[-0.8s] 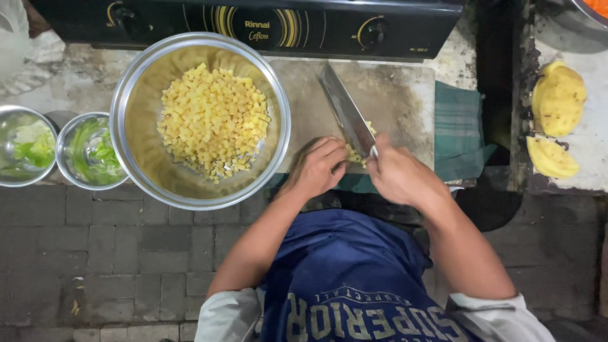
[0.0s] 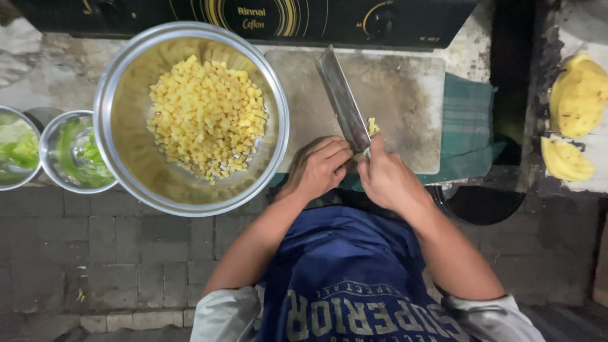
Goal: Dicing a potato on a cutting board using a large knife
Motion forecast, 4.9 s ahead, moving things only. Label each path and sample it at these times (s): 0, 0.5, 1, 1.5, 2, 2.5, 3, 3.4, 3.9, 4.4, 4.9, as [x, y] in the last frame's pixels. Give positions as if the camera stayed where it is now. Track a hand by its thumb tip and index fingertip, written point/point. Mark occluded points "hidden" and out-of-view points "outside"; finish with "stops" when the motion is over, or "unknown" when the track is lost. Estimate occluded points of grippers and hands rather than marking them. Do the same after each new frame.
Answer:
large steel cleaver: [350, 112] [352, 126] [347, 115] [354, 125] [347, 121] [347, 120] [346, 121] [346, 112] [348, 125] [340, 115] [343, 124]
small bunch of potato pieces: [356, 150] [349, 155] [349, 152] [345, 157] [347, 154] [345, 161] [365, 134] [349, 163] [365, 137] [344, 164] [364, 139]
left hand: [353, 160]/[354, 157] [345, 159]/[344, 157] [345, 157]/[346, 157] [344, 163]/[341, 159] [343, 157]/[342, 156] [341, 164]/[339, 160] [342, 157]/[340, 159] [339, 163]/[339, 160] [339, 158]/[338, 161] [334, 163]/[335, 159] [336, 159]/[332, 161]
right hand: [364, 162]/[372, 155] [368, 174]/[378, 165] [362, 165]/[370, 154] [371, 169]/[380, 164] [361, 171]/[369, 164] [364, 166]/[373, 156] [359, 169]/[367, 160] [366, 154]/[372, 145] [361, 174]/[371, 165] [360, 161]/[367, 151] [357, 172]/[366, 165]

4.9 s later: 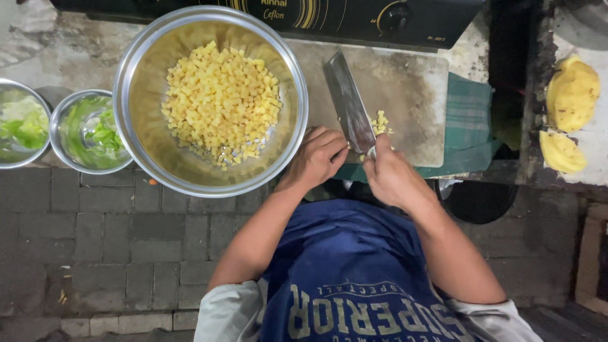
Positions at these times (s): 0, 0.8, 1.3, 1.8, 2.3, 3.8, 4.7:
large steel cleaver: [355, 114] [394, 98] [403, 103] [388, 114] [373, 134] [410, 153] [382, 138]
small bunch of potato pieces: [379, 125] [381, 147] [393, 148] [392, 148] [406, 141] [385, 129] [371, 125]
left hand: [348, 147]/[345, 149] [363, 137]/[361, 138] [383, 139]/[380, 129] [360, 129]/[373, 120] [429, 194]/[443, 146] [408, 148]/[381, 99] [392, 121]/[375, 91]
right hand: [368, 160]/[376, 154] [409, 148]/[402, 141] [413, 152]/[410, 146] [411, 170]/[421, 156] [405, 188]/[417, 183] [424, 198]/[421, 174] [373, 186]/[372, 168]

